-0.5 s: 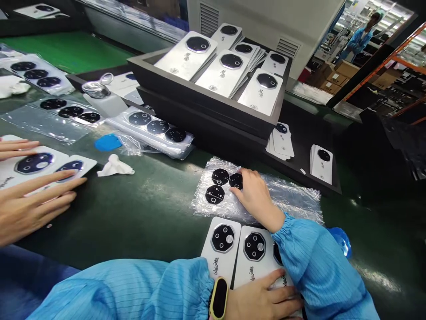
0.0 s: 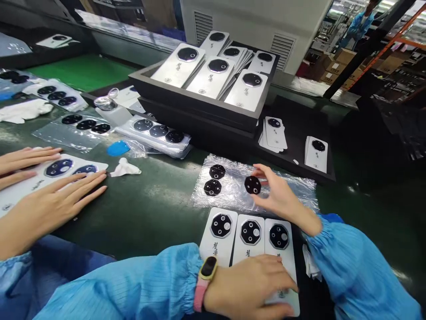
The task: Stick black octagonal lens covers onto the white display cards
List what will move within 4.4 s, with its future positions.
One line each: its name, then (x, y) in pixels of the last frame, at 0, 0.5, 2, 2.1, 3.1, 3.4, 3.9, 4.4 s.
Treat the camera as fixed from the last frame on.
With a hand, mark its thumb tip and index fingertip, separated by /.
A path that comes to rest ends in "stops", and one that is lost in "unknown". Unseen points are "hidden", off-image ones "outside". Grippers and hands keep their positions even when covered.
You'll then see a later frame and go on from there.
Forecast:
black octagonal lens cover: (252, 185) (291, 243) (281, 235) stops
left hand: (292, 308)/(296, 291) (296, 244)/(277, 250) (278, 266)/(283, 252) stops
right hand: (253, 193)/(249, 167) (303, 254)/(288, 226) (284, 224)/(279, 226) stops

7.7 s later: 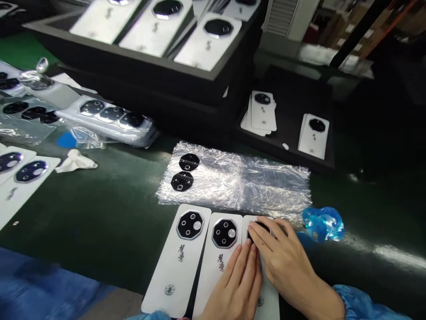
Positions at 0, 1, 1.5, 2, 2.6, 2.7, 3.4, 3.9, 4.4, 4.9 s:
left hand: (251, 282)/(258, 258) (250, 288)/(260, 257) (245, 285)/(259, 259) (247, 292)/(260, 265) stops
right hand: (263, 238)/(245, 229) (278, 264)/(252, 251) (277, 275)/(254, 257) (286, 268)/(260, 241) (293, 240)/(272, 208) (297, 232)/(278, 201) (262, 178)/(249, 178) (221, 177)/(215, 168) (174, 189)/(181, 174) (170, 189)/(175, 174)

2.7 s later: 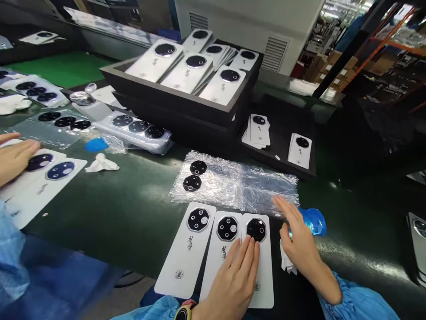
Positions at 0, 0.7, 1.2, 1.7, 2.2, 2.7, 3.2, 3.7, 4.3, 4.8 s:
black octagonal lens cover: (192, 183) (192, 183) (192, 183) (192, 183) (190, 184) (202, 227) (214, 239) (229, 224) stops
right hand: (286, 221)/(271, 195) (259, 180)/(249, 180) (227, 180)/(222, 172) (188, 189)/(195, 177) (185, 188)/(190, 176) (206, 230)/(191, 204) (222, 241)/(207, 223) (230, 211)/(229, 216) (229, 213)/(225, 218) (228, 213)/(223, 219)

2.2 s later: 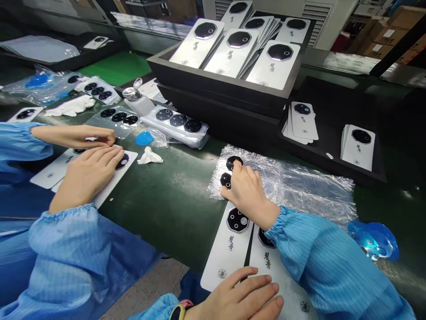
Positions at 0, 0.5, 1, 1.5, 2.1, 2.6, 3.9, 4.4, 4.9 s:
black octagonal lens cover: (228, 180) (254, 236) (268, 250) (277, 232) (272, 231) stops
left hand: (265, 318)/(261, 276) (232, 237)/(231, 243) (267, 253)/(247, 267) (270, 262)/(271, 263) (263, 266)/(270, 250) (265, 266)/(270, 250) (267, 265)/(271, 248) stops
right hand: (226, 186)/(229, 173) (264, 242)/(248, 211) (287, 260)/(268, 236) (282, 218)/(279, 223) (274, 217)/(271, 223) (273, 218)/(268, 223) (273, 217)/(268, 222) (272, 218)/(268, 222) (278, 217)/(268, 223)

